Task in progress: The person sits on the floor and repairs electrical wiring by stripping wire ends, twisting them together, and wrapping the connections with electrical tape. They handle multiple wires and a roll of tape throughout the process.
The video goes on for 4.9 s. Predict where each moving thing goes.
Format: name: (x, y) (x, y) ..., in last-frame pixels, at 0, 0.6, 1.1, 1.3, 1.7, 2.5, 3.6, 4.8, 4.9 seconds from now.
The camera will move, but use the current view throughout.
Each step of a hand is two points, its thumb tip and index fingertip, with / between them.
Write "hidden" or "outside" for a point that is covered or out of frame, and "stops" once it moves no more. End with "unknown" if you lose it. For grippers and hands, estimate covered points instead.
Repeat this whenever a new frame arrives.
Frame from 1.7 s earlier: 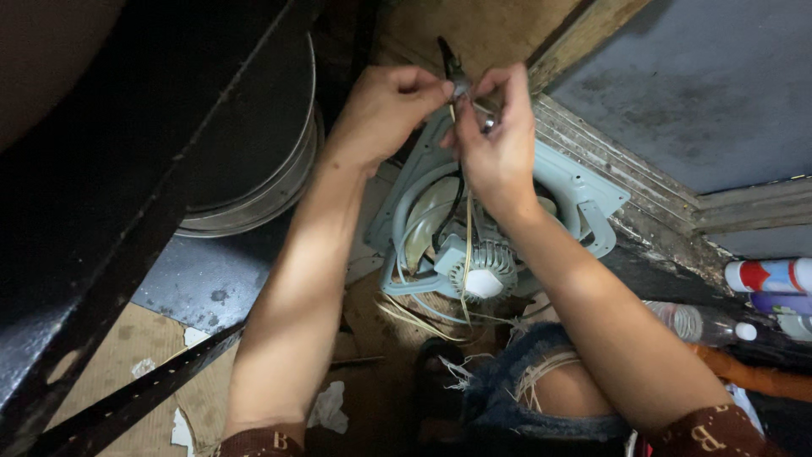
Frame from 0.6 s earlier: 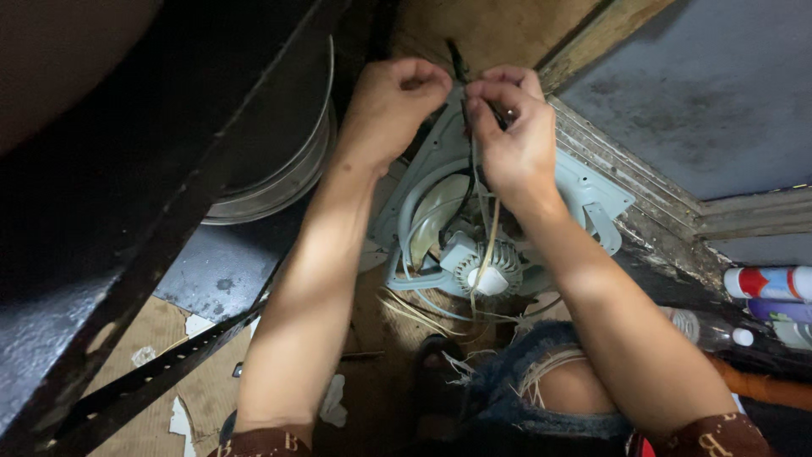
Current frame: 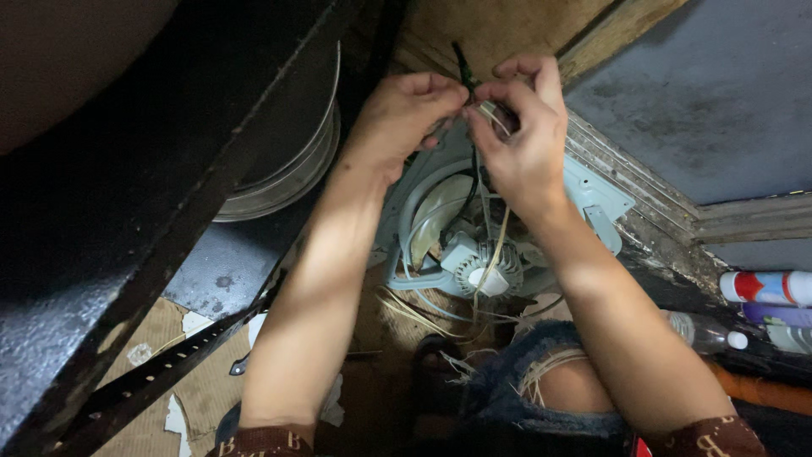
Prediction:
black electrical tape roll: (505, 118) (514, 119) (512, 123) (513, 124) (506, 121) (511, 117) (448, 115) (445, 131) hidden
spliced black and cream wires: (473, 119) (474, 124) (477, 123) (477, 124) (470, 124) (466, 123) (483, 124) (483, 143) (484, 143)
left hand: (461, 92)/(464, 97) (463, 107)/(459, 105) (463, 104)/(463, 97) (466, 101)/(468, 98) (463, 96)/(467, 94) (457, 85)/(455, 88) (432, 99)/(448, 85) (460, 140)/(457, 123) (455, 137)/(454, 126)
right hand: (475, 114)/(485, 97) (482, 108)/(480, 103) (482, 111)/(477, 103) (482, 109)/(479, 96) (479, 113)/(482, 96) (486, 128)/(503, 119) (498, 92)/(504, 77) (484, 100)/(486, 85) (481, 103)/(483, 86)

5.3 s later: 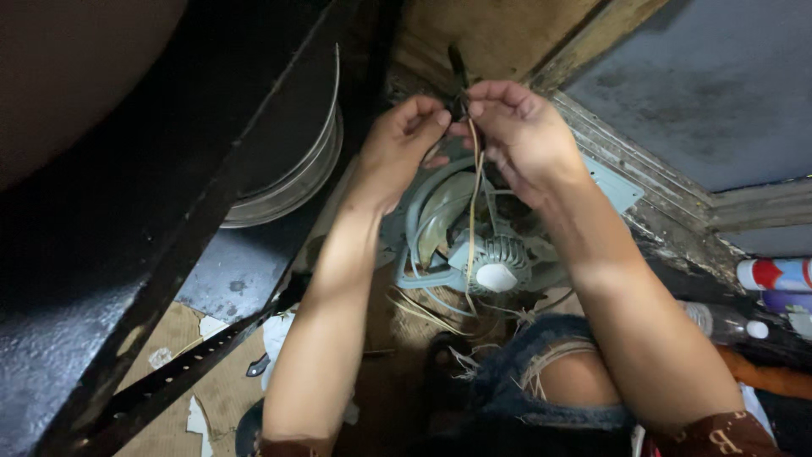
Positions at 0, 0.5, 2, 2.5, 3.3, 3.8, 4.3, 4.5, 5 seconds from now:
black electrical tape roll: hidden hidden (487, 122) (485, 98) (479, 104) (459, 112) (417, 132) (418, 137) hidden
spliced black and cream wires: (473, 129) (466, 132) (453, 126) (464, 122) (479, 137) (492, 131) (470, 130) (472, 130) (472, 139)
left hand: (442, 120)/(446, 117) (456, 117)/(453, 111) (444, 99)/(452, 101) (447, 90)/(450, 93) (462, 109)/(479, 65) (444, 110)/(441, 82) (430, 129)/(423, 105) (439, 147)/(437, 111) (429, 135)/(434, 132)
right hand: (477, 111)/(473, 96) (467, 121)/(468, 101) (467, 135)/(465, 100) (479, 113)/(480, 82) (486, 120)/(480, 90) (500, 99)/(490, 93) (468, 86)/(461, 74) (462, 98)/(460, 80) (457, 116)/(455, 92)

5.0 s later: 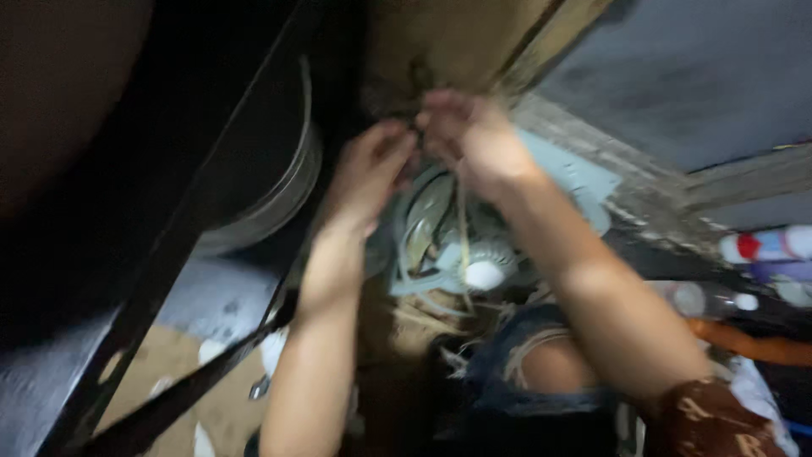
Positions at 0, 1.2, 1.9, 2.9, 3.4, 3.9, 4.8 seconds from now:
black electrical tape roll: hidden hidden (443, 119) (416, 133) (388, 152) hidden hidden
spliced black and cream wires: (449, 142) (431, 139) (464, 138) (456, 139) (460, 142) (465, 144) (453, 141)
left hand: (406, 143)/(411, 139) (415, 124)/(422, 119) (441, 130)/(439, 97) (433, 140)/(420, 125) (412, 146)/(396, 132) (420, 136)/(424, 150) (433, 121)/(440, 123)
right hand: (433, 121)/(429, 99) (443, 122)/(433, 112) (456, 101)/(460, 66) (446, 110)/(439, 119) (435, 104)/(443, 113) (445, 120)/(443, 116) (448, 117)/(444, 126)

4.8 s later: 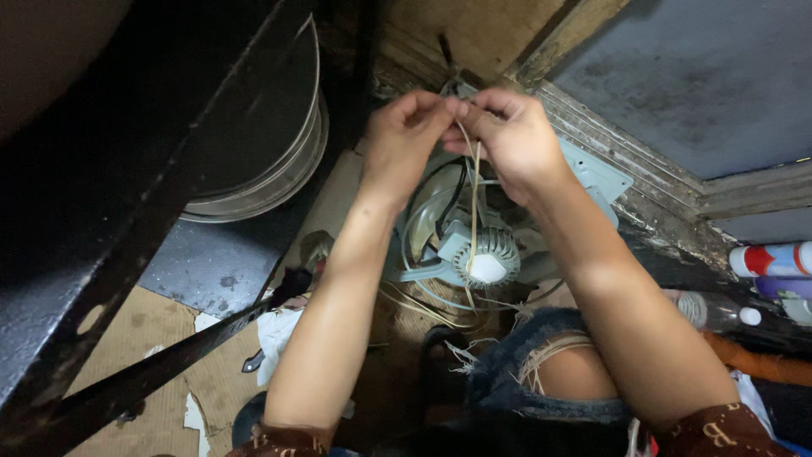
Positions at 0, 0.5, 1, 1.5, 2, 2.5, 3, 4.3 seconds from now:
black electrical tape roll: hidden (467, 120) (455, 108) (452, 103) (439, 107) (455, 88) (424, 114) (440, 151)
left hand: (445, 108)/(452, 110) (436, 104)/(434, 102) (452, 113)/(455, 87) (448, 108)/(447, 97) (468, 119)/(448, 104) (437, 107)/(430, 107) (426, 112)/(418, 103) (445, 133)/(449, 129)
right hand: (460, 104)/(455, 113) (469, 127)/(466, 88) (478, 93)/(474, 65) (479, 96)/(479, 60) (485, 81)/(482, 62) (459, 104)/(447, 94) (447, 93)/(447, 99) (459, 118)/(453, 106)

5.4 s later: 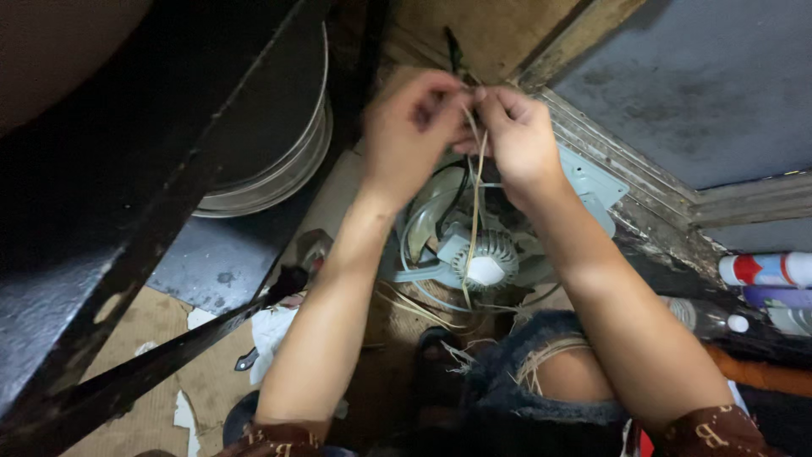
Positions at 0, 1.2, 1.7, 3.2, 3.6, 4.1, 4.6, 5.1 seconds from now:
black electrical tape roll: (429, 110) (429, 84) (413, 123) (441, 118) (482, 120) (467, 107) (439, 114) (448, 105)
spliced black and cream wires: (472, 124) (466, 122) (462, 128) (472, 140) (469, 146) (452, 129) (462, 136) (473, 125)
left hand: (456, 104)/(448, 89) (455, 115)/(443, 98) (424, 118)/(428, 103) (459, 124)/(444, 101) (459, 102)/(459, 106) (444, 100)/(435, 82) (456, 112)/(448, 102) (426, 122)/(433, 114)
right hand: (482, 96)/(466, 111) (478, 104)/(462, 90) (461, 82)/(454, 97) (469, 120)/(455, 111) (466, 123)/(471, 111) (468, 117)/(468, 99) (470, 122)/(460, 95) (481, 106)/(471, 90)

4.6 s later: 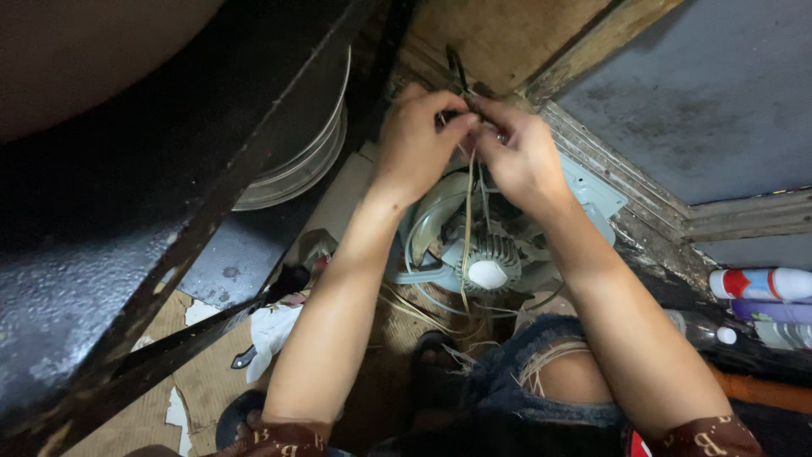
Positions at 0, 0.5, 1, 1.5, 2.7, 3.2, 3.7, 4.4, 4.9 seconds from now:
black electrical tape roll: (449, 119) (460, 112) (426, 135) (435, 139) (432, 125) (439, 119) (473, 119) (461, 113) (442, 148)
left hand: (466, 119)/(458, 109) (438, 127)/(445, 119) (451, 132)/(450, 142) (457, 133)/(456, 140) (462, 125)/(452, 111) (464, 108)/(464, 101) (479, 133)/(473, 108) (455, 139)/(461, 128) (456, 137)/(440, 172)
right hand: (479, 129)/(470, 103) (490, 114)/(481, 98) (466, 100)/(465, 107) (463, 104)/(456, 106) (473, 130)/(468, 109) (480, 122)/(481, 101) (490, 110)/(501, 75) (486, 103)/(467, 123) (467, 115)/(466, 116)

